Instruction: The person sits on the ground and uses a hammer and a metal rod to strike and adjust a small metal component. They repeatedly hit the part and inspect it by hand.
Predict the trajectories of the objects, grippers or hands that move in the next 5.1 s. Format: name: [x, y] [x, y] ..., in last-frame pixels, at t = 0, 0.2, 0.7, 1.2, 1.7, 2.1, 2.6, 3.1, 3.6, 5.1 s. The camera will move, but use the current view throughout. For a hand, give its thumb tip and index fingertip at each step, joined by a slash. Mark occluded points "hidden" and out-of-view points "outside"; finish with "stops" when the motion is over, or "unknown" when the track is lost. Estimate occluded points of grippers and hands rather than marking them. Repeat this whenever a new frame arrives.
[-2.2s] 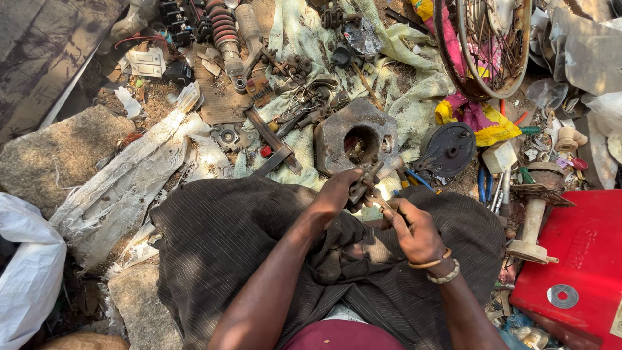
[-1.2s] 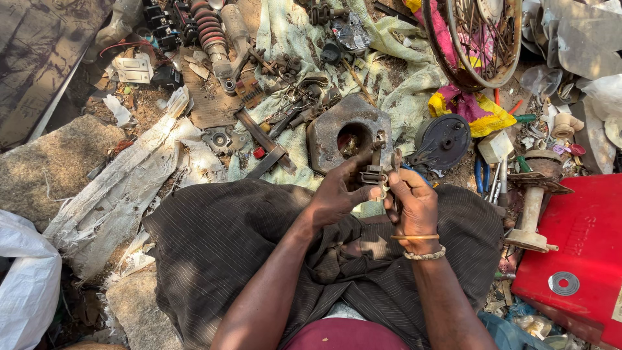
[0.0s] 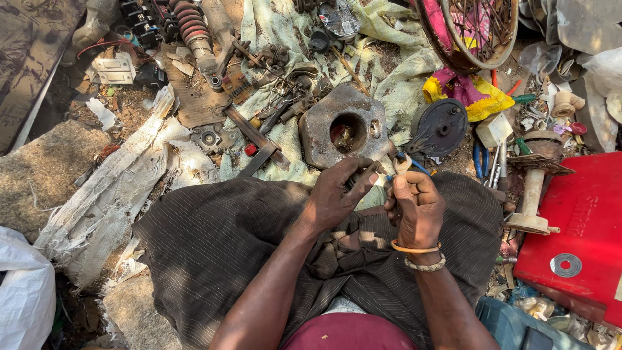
small rusty metal component: [369, 171] [369, 178] [375, 179] [373, 181] [367, 182] [346, 165] [341, 173] [344, 172] [348, 173] [356, 187]
small open-ended steel wrench: [400, 175] [395, 171] [406, 170] [410, 170] [391, 186] [387, 197] [367, 204] [360, 202] [355, 200] [367, 207]
left hand: [376, 181]/[372, 161] [376, 189]/[374, 167] [375, 186]/[378, 162] [379, 186]/[380, 171] [376, 183]/[375, 171] [349, 155]/[354, 162] [335, 149]/[360, 159] [335, 148]/[357, 159] [339, 153]/[357, 167] [354, 155]/[363, 180]
right hand: [401, 179]/[397, 177] [392, 176]/[391, 171] [398, 178]/[401, 165] [394, 178]/[402, 168] [385, 184]/[389, 177] [390, 200]/[383, 197] [368, 208]/[362, 208] [361, 204]/[356, 205] [354, 201]/[355, 195] [365, 210]/[363, 211]

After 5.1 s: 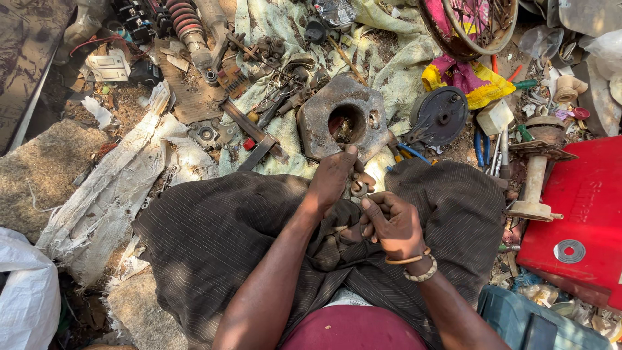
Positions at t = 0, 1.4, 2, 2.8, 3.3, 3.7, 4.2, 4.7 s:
small rusty metal component: [355, 181] [353, 187] [354, 192] [340, 157] [340, 159] [348, 158] [350, 159] [344, 157]
small open-ended steel wrench: [366, 200] [375, 185] [374, 191] [376, 185] [354, 202] [356, 197] [361, 187] [359, 187]
left hand: [352, 148]/[362, 173] [358, 151]/[358, 180] [366, 166]/[362, 198] [334, 137]/[345, 164] [325, 145]/[347, 156] [341, 148]/[358, 158] [344, 147]/[357, 160] [335, 148]/[356, 156]
right hand: [364, 203]/[362, 205] [368, 191]/[370, 192] [371, 196]/[372, 192] [371, 188]/[372, 192] [352, 187]/[348, 193] [355, 180]/[354, 182] [361, 181]/[363, 181] [353, 181]/[373, 171]

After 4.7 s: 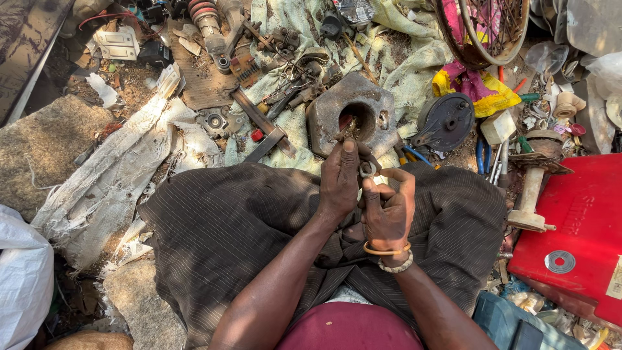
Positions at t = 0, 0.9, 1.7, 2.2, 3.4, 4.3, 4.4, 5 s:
small rusty metal component: [358, 156] [364, 186] [361, 207] [366, 182] [410, 197] [382, 179] [381, 177] [377, 155]
small open-ended steel wrench: [367, 187] [380, 190] [377, 205] [385, 176] [406, 143] stops
left hand: [350, 146]/[369, 156] [368, 150]/[376, 180] [382, 186]/[376, 209] [370, 153]/[368, 177] [411, 201]/[435, 172] [378, 190]/[394, 159] [381, 187]/[393, 158] [354, 148]/[343, 155]
right hand: [364, 181]/[384, 172] [381, 196]/[371, 174] [379, 217]/[360, 191] [418, 187]/[400, 169] [419, 194]/[411, 182] [392, 177]/[383, 172] [389, 178]/[380, 171] [374, 167]/[378, 147]

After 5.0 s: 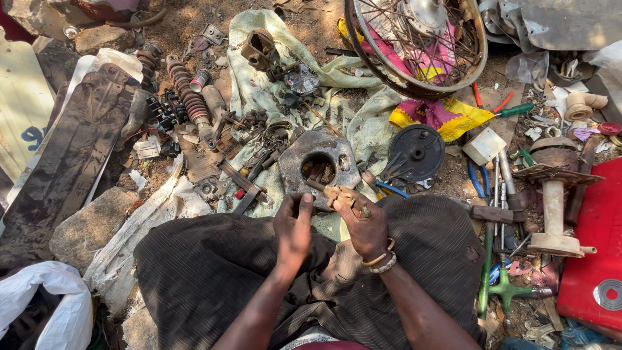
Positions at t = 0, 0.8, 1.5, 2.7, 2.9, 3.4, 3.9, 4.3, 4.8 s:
small rusty metal component: [338, 195] [337, 195] [335, 196] [333, 196] [333, 196] [334, 195] [342, 192] [343, 180] [339, 176]
left hand: [310, 192]/[311, 200] [334, 201]/[321, 194] [331, 202]/[322, 192] [324, 201]/[317, 191] [325, 206]/[313, 188] [325, 203]/[317, 188] [332, 194]/[326, 180] [333, 182]/[325, 177] [328, 173]/[322, 178]
right hand: [336, 205]/[339, 188] [339, 205]/[346, 185] [331, 209]/[340, 189] [328, 204]/[340, 192] [326, 203]/[339, 194] [327, 201]/[340, 191] [334, 193]/[345, 182] [337, 179]/[347, 173] [336, 180]/[346, 172]

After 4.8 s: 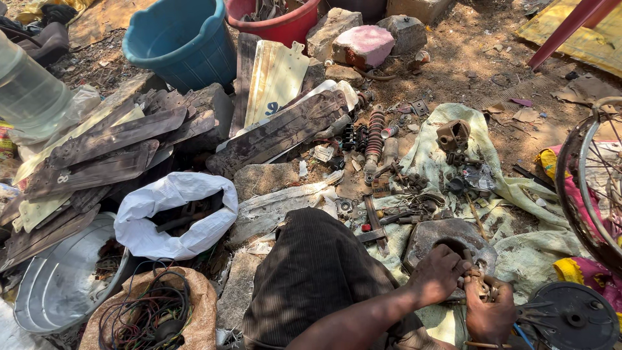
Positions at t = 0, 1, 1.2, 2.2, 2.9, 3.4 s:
left hand: [474, 268]/[461, 268] [468, 269]/[455, 268] [468, 278]/[457, 266] [467, 272]/[457, 266] [467, 272]/[457, 266] [464, 272]/[447, 274]

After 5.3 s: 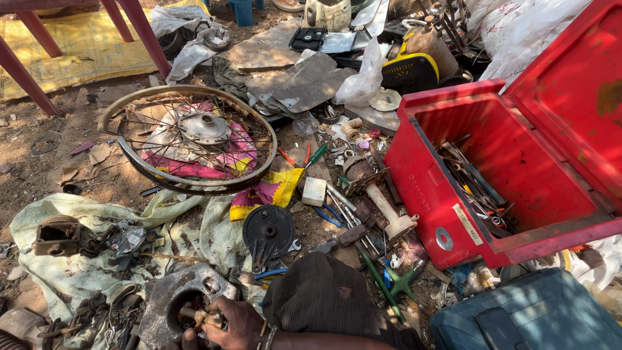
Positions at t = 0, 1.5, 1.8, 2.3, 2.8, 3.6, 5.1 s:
small rusty metal component: [202, 317] [227, 312] [224, 316] [220, 319] [249, 287] [250, 289] [222, 321]
left hand: [207, 326]/[198, 325] [190, 332]/[207, 336] [218, 324]/[205, 325] [221, 331]/[203, 330] outside outside [205, 332]/[211, 324]
right hand: [206, 325]/[212, 310] [222, 319]/[226, 306] [218, 326]/[224, 309] [223, 327]/[227, 309] [241, 291]/[248, 280] [245, 295]/[246, 285] [231, 311]/[224, 305]

